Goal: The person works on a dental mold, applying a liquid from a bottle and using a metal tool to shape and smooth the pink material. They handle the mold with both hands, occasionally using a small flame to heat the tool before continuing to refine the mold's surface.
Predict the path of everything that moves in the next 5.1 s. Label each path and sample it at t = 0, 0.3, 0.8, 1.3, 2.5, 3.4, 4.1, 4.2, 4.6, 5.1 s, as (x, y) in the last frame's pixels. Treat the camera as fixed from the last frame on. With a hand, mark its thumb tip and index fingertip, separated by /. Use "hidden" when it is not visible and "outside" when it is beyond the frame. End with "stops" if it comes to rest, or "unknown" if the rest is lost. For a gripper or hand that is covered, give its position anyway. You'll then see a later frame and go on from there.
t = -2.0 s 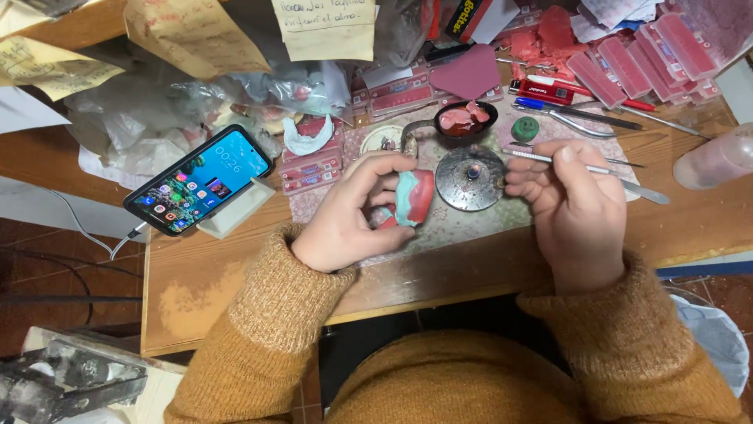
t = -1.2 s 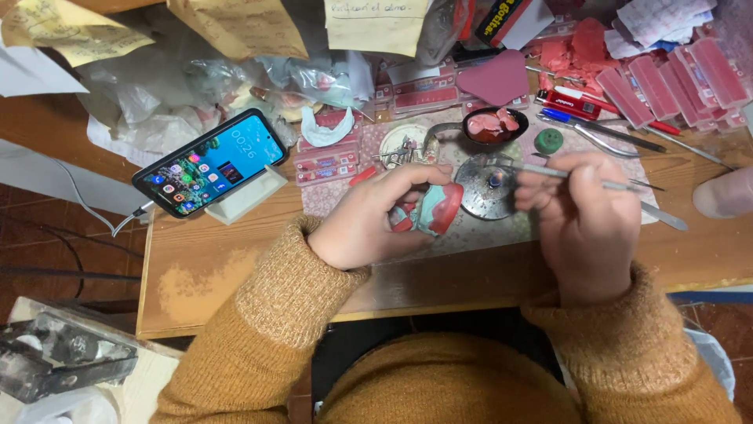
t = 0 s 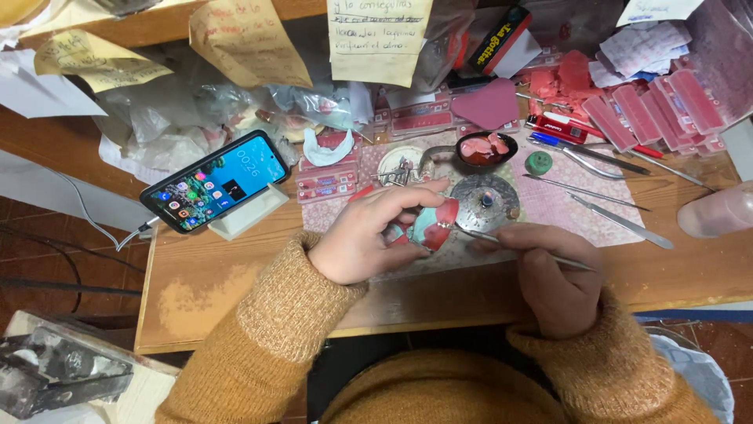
metal wax spatula: (524, 247) (530, 239) (531, 253) (566, 186) (522, 249) (520, 246) (565, 196) (566, 184) (562, 187) (523, 231)
left hand: (423, 252)/(438, 199) (425, 254)/(441, 206) (424, 251)/(438, 209) (415, 242)/(436, 206) (417, 241)/(433, 200) (421, 244)/(432, 203) (423, 246)/(433, 197) (427, 251)/(436, 194) (428, 262)/(436, 195) (425, 267)/(439, 196)
right hand: (534, 252)/(506, 238) (539, 243)/(508, 229) (538, 259)/(513, 242) (574, 181)/(552, 172) (538, 256)/(509, 241) (533, 255)/(511, 235) (570, 197)/(552, 187) (571, 178)/(550, 168) (563, 177)/(541, 172) (534, 241)/(514, 227)

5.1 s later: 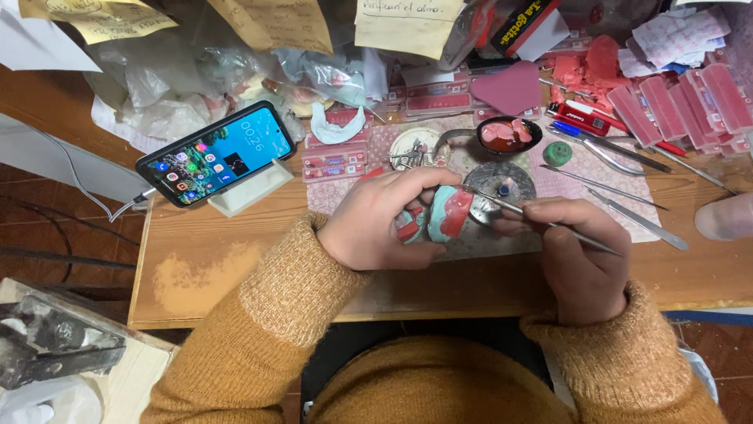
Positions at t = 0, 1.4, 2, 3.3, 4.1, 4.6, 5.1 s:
metal wax spatula: (541, 220) (537, 226) (579, 206) (583, 208) (578, 243) (548, 245) (542, 245)
right hand: (552, 231)/(532, 215) (550, 234)/(533, 220) (570, 197)/(560, 195) (576, 201)/(567, 194) (566, 234)/(545, 224) (545, 250)/(519, 235) (541, 249)/(515, 232)

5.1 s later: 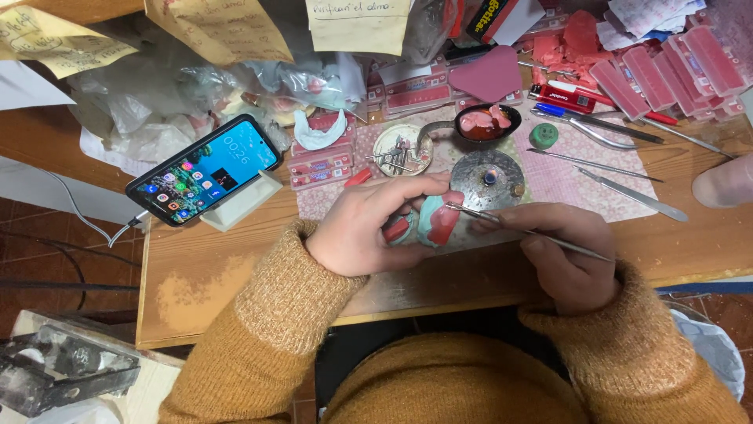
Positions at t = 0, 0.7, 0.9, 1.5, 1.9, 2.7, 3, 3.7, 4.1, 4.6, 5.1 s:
metal wax spatula: (528, 232) (531, 249) (530, 242) (528, 234) (568, 193) (569, 161) (559, 191) (529, 231) (524, 239) (545, 226) (565, 188)
teal upper dental cast: (429, 219) (432, 217) (430, 216) (431, 216) (433, 206) (430, 217) (427, 216) (425, 214) (423, 216) (421, 214) (420, 198)
pink wax denture plate: (445, 218) (448, 217) (448, 217) (449, 218) (451, 208) (446, 214) (442, 213) (439, 212) (437, 213) (436, 209) (436, 196)
left hand: (425, 254)/(443, 184) (422, 252)/(442, 193) (422, 248)/(440, 197) (422, 246)/(438, 198) (412, 227)/(437, 195) (428, 253)/(441, 185) (427, 258)/(434, 185) (426, 259)/(435, 184) (426, 259)/(434, 184) (424, 259)/(432, 180) (421, 241)/(432, 161)
right hand: (528, 236)/(500, 221) (528, 256)/(511, 236) (533, 251)/(513, 228) (531, 245)/(510, 219) (569, 192)/(553, 177) (563, 149)/(540, 142) (564, 189)/(541, 185) (530, 238)/(508, 227) (531, 241)/(511, 232) (549, 229)/(525, 217) (554, 178)/(538, 176)

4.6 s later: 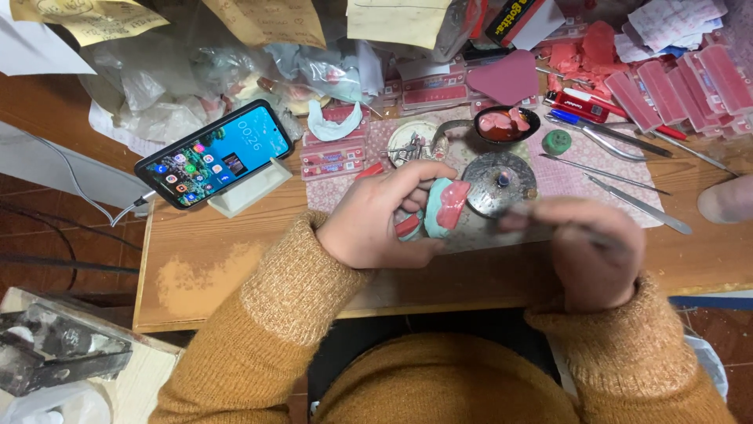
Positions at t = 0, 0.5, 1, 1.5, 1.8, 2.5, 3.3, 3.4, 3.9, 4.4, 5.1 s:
metal wax spatula: (562, 226) (580, 192) (584, 194) (585, 194) (588, 199) (535, 247) (539, 224) (543, 222) (539, 240) (577, 186) (521, 238)
teal upper dental cast: (438, 207) (437, 191) (439, 196) (439, 196) (440, 197) (438, 202) (438, 205) (439, 205) (438, 204) (438, 203) (433, 201)
left hand: (437, 253)/(452, 174) (435, 235)/(452, 156) (434, 235)/(454, 162) (433, 236)/(456, 164) (434, 239)/(457, 166) (431, 246)/(456, 172) (433, 247)/(456, 172) (434, 249)/(456, 172) (432, 248)/(456, 171) (433, 246)/(456, 169) (429, 240)/(448, 170)
right hand: (566, 229)/(542, 217) (570, 181)/(554, 178) (574, 183)/(558, 180) (575, 184)/(560, 181) (576, 191)/(560, 189) (537, 245)/(511, 228) (539, 230)/(520, 210) (542, 224)/(521, 204) (527, 244)/(508, 221) (565, 180)/(553, 165) (527, 238)/(509, 225)

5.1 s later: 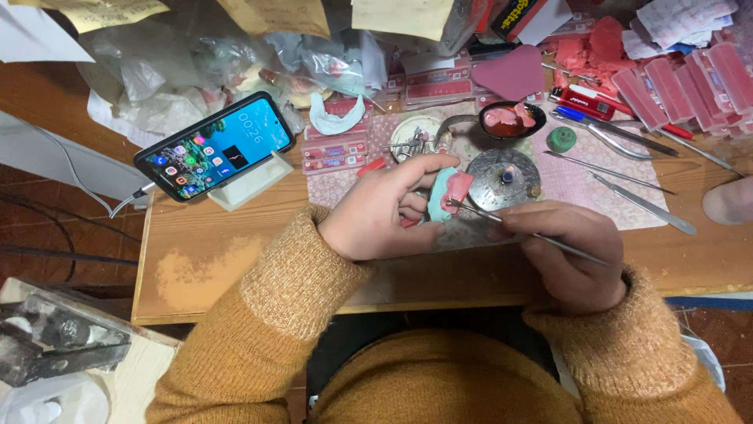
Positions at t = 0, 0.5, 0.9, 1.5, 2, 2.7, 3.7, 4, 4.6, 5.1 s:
metal wax spatula: (529, 233) (531, 238) (531, 241) (546, 236) (524, 243) (584, 198) (514, 186) (463, 205) (459, 217) (562, 186)
teal upper dental cast: (440, 194) (440, 194) (441, 194) (441, 192) (441, 192) (448, 190) (454, 217) (422, 239) (406, 248) (328, 226)
pink wax denture plate: (456, 192) (457, 191) (457, 192) (456, 190) (455, 190) (457, 190) (462, 209) (437, 224) (429, 236) (499, 213)
left hand: (436, 234)/(456, 163) (438, 234)/(456, 162) (437, 234)/(457, 163) (437, 233)/(457, 162) (436, 232)/(458, 162) (437, 232)/(456, 157) (426, 230)/(460, 173) (419, 231)/(451, 199) (408, 241)/(433, 207) (317, 224)/(342, 193)
right hand: (535, 233)/(518, 220) (519, 242)/(506, 223) (527, 247)/(513, 230) (535, 237)/(522, 222) (524, 249)/(510, 229) (568, 189)/(552, 176) (473, 230)/(497, 200) (437, 230)/(455, 219) (428, 231)/(452, 236) (505, 208)/(552, 202)

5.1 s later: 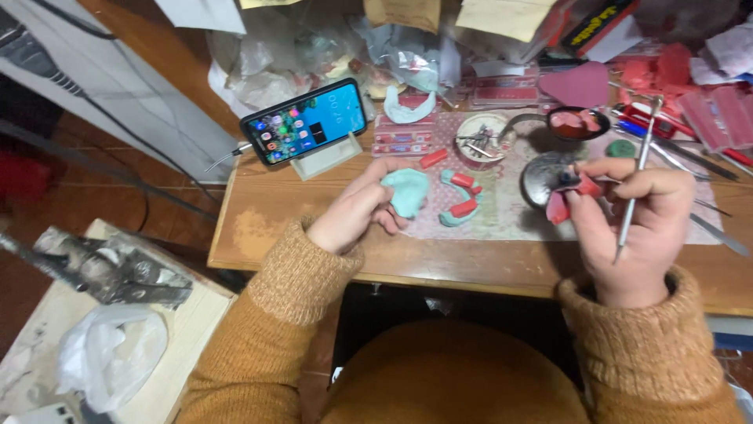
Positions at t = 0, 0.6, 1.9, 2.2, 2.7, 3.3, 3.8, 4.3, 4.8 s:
metal wax spatula: (638, 179) (598, 195) (654, 200) (644, 199) (656, 195) stops
teal upper dental cast: (405, 192) (413, 186) (431, 151) stops
pink wax denture plate: (568, 200) (540, 212) (543, 172) stops
left hand: (389, 192)/(412, 169) (410, 184)/(415, 161) (532, 163)/(531, 157) (534, 165)/(538, 158) (534, 165)/(531, 164) stops
right hand: (575, 196)/(624, 193) (546, 210)/(586, 202) (638, 193)/(634, 182) (632, 193)/(625, 184) (652, 184)/(638, 177) (653, 186)/(633, 178) stops

